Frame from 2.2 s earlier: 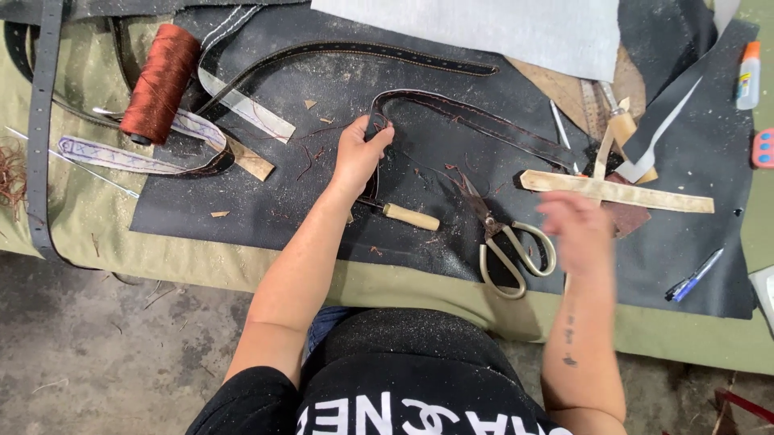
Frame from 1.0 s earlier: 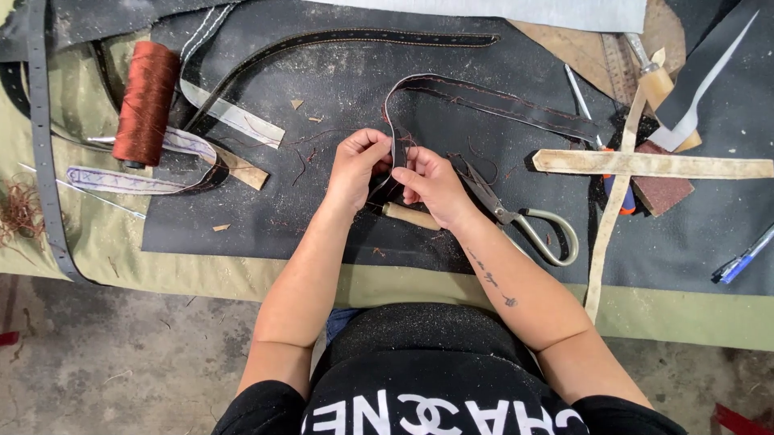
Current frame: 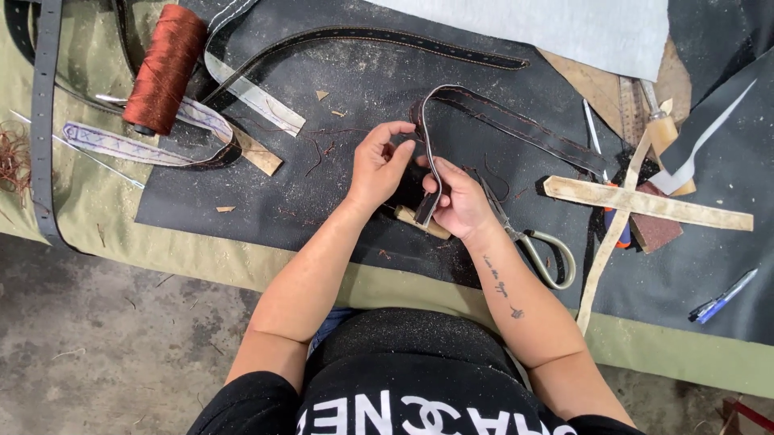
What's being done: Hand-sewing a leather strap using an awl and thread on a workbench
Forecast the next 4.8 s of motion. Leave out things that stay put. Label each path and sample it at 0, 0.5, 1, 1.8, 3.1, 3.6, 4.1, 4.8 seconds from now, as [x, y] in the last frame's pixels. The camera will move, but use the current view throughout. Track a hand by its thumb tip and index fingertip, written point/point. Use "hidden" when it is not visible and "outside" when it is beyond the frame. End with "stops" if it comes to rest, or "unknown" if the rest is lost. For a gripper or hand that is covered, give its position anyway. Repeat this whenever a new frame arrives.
left hand: [409, 142]/[411, 127] [395, 131]/[399, 131] [374, 116]/[373, 109] [413, 155]/[419, 153] [423, 161]/[426, 159] [431, 165]/[432, 167] [407, 138]/[407, 145] [410, 139]/[409, 150]
right hand: [434, 161]/[423, 159] [438, 158]/[438, 154] [436, 158]/[434, 156] [427, 166]/[425, 162] [437, 161]/[437, 164] [442, 162]/[439, 165] [426, 168]/[427, 171] [408, 182]/[410, 193]

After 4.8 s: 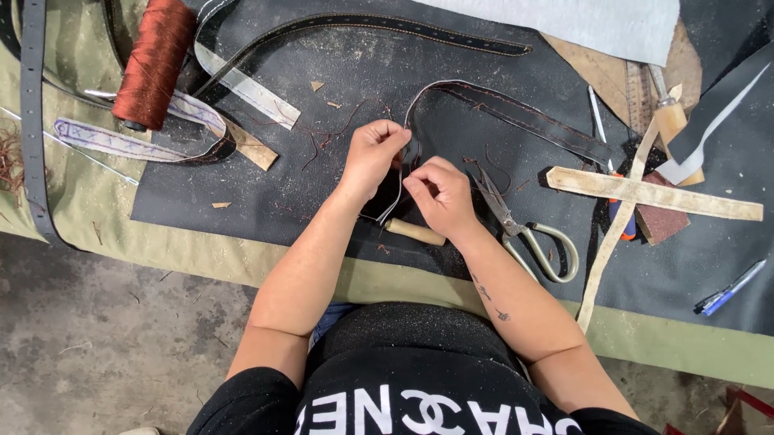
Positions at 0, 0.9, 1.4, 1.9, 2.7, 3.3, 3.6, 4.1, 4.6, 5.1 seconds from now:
black leather strap with red stitching: [438, 86] [434, 87] [448, 86] [463, 85] [471, 92] [468, 91] [469, 91] [421, 69] [425, 72] [431, 70]
wooden-handled awl: [406, 230] [406, 230] [406, 230] [406, 230] [406, 230] [406, 230] [406, 230] [396, 230] [424, 171] [429, 164]
left hand: [409, 131]/[408, 142] [398, 128]/[401, 135] [418, 137]/[416, 145] [428, 152]/[425, 159] [359, 101]/[355, 90] [419, 141]/[425, 143] [422, 143]/[427, 145] [370, 113]/[372, 111] [372, 119]/[381, 113] [378, 122]/[386, 113]
right hand: [407, 176]/[409, 187] [408, 181]/[404, 197] [433, 151]/[430, 142] [436, 154]/[435, 155] [464, 142]/[462, 146] [456, 146]/[453, 145] [453, 148]/[449, 145] [393, 251]/[395, 215] [430, 177]/[424, 172] [430, 174]/[425, 162]

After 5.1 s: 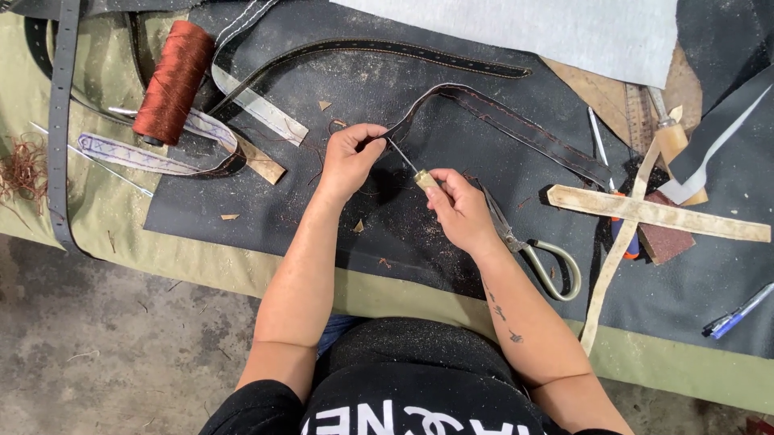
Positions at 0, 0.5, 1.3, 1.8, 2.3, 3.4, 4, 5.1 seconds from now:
black leather strap with red stitching: [433, 92] [431, 93] [438, 96] [446, 93] [440, 91] [444, 93] [449, 92] [448, 88]
left hand: [381, 140]/[389, 131] [384, 140]/[389, 139] [390, 153]/[394, 151] [402, 152]/[406, 150] [407, 146]/[413, 128] [406, 147]/[411, 151] [406, 144]/[410, 149] [427, 163]/[421, 146]
right hand: [431, 190]/[426, 178] [425, 191]/[423, 169] [416, 199]/[412, 171] [419, 186]/[416, 165] [428, 192]/[427, 171] [427, 190]/[423, 168] [424, 194]/[423, 166] [433, 181]/[433, 158]

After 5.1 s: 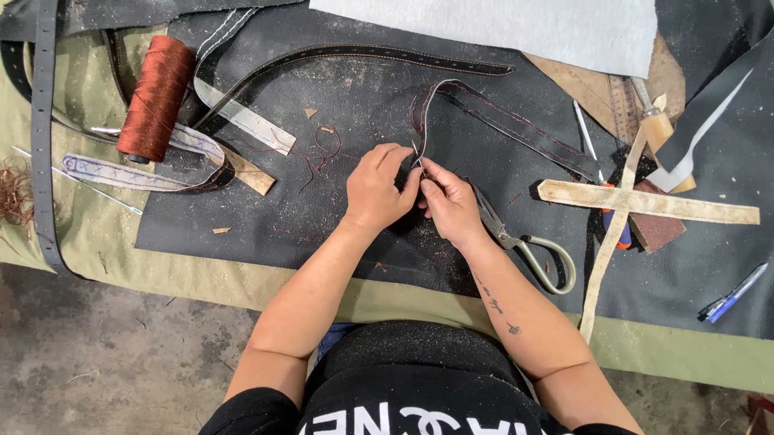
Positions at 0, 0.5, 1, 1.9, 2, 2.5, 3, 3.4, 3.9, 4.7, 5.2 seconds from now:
black leather strap with red stitching: [433, 91] [435, 93] [434, 93] [436, 91] [435, 90] [435, 91] [430, 90] [426, 93] [410, 91] [432, 94] [435, 94]
wooden-handled awl: [426, 179] [421, 181] [421, 182] [421, 186] [421, 187] [410, 171] [423, 206] [406, 171] [417, 193] [451, 189] [456, 191]
left hand: [417, 166]/[410, 150] [402, 157]/[403, 156] [396, 155]/[399, 153] [389, 149]/[394, 153] [387, 148]/[394, 152] [386, 147]/[392, 152] [382, 147]/[387, 149] [378, 147]/[382, 148] [361, 136]/[369, 137] [406, 166]/[410, 163] [403, 166]/[400, 161]
right hand: [424, 183]/[423, 160] [420, 188]/[419, 159] [417, 189]/[416, 157] [414, 194]/[410, 162] [414, 193]/[410, 161] [415, 195]/[407, 164] [415, 196]/[407, 170] [414, 196]/[404, 170] [415, 201]/[408, 174] [428, 185]/[428, 182] [435, 180]/[437, 176]

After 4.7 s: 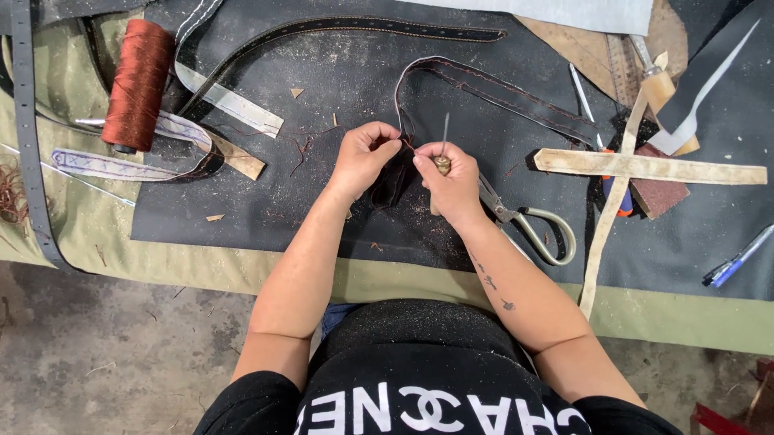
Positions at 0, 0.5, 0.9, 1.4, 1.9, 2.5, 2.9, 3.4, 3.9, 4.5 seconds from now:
wooden-handled awl: [443, 163] [450, 165] [451, 164] [417, 195] [424, 167] [433, 168] [432, 176] [431, 161] [441, 169] [434, 172]
left hand: [396, 142]/[400, 139] [392, 142]/[389, 137] [399, 151]/[420, 153] [406, 140]/[401, 141] [379, 123]/[387, 126] [392, 125]/[399, 145] [394, 128]/[402, 143] [392, 123]/[399, 135] [392, 125]/[394, 123] [398, 133]/[394, 124]
right hand: [419, 160]/[419, 157] [425, 154]/[427, 150] [427, 152]/[428, 151] [394, 186]/[396, 182] [389, 184]/[402, 170] [401, 160]/[418, 142] [402, 161]/[418, 148] [416, 159]/[416, 154] [401, 169]/[423, 157] [412, 165]/[415, 164]

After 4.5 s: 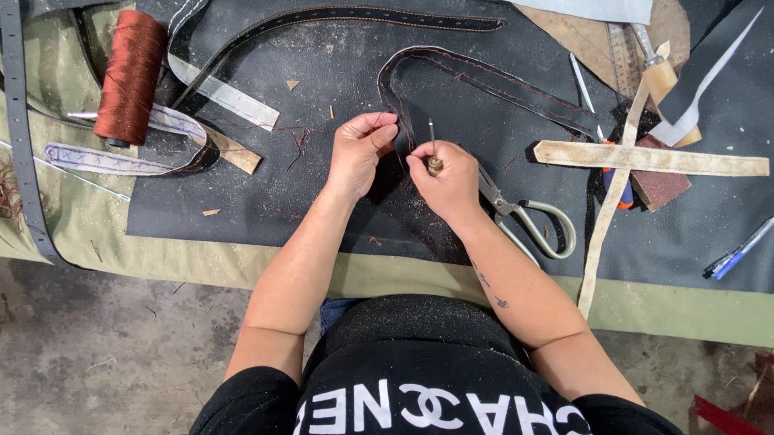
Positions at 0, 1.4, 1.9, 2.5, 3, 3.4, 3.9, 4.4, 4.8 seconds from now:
black leather strap with red stitching: [409, 53] [408, 56] [405, 58] [425, 63] [435, 60] [439, 60] [433, 66] [415, 65] [407, 64]
wooden-handled awl: [434, 163] [413, 163] [418, 158] [409, 158] stops
length of red thread: hidden hidden hidden [409, 148] [417, 175] [437, 180] [438, 175] [437, 141] [427, 143]
left hand: [398, 125]/[394, 116] [371, 116]/[367, 121] [382, 123]/[380, 128] [401, 140]/[413, 139] [400, 148]/[404, 129] [396, 133]/[403, 135] [397, 142]/[404, 126] [379, 131]/[392, 124] [371, 124]/[383, 112]
right hand: [412, 157]/[415, 157] [408, 156]/[421, 118] [426, 146]/[434, 111] [413, 148]/[414, 150] [436, 132]/[433, 135] [457, 121]/[454, 129] [505, 118]/[487, 126] [561, 149]/[526, 145] [481, 152]/[465, 142]

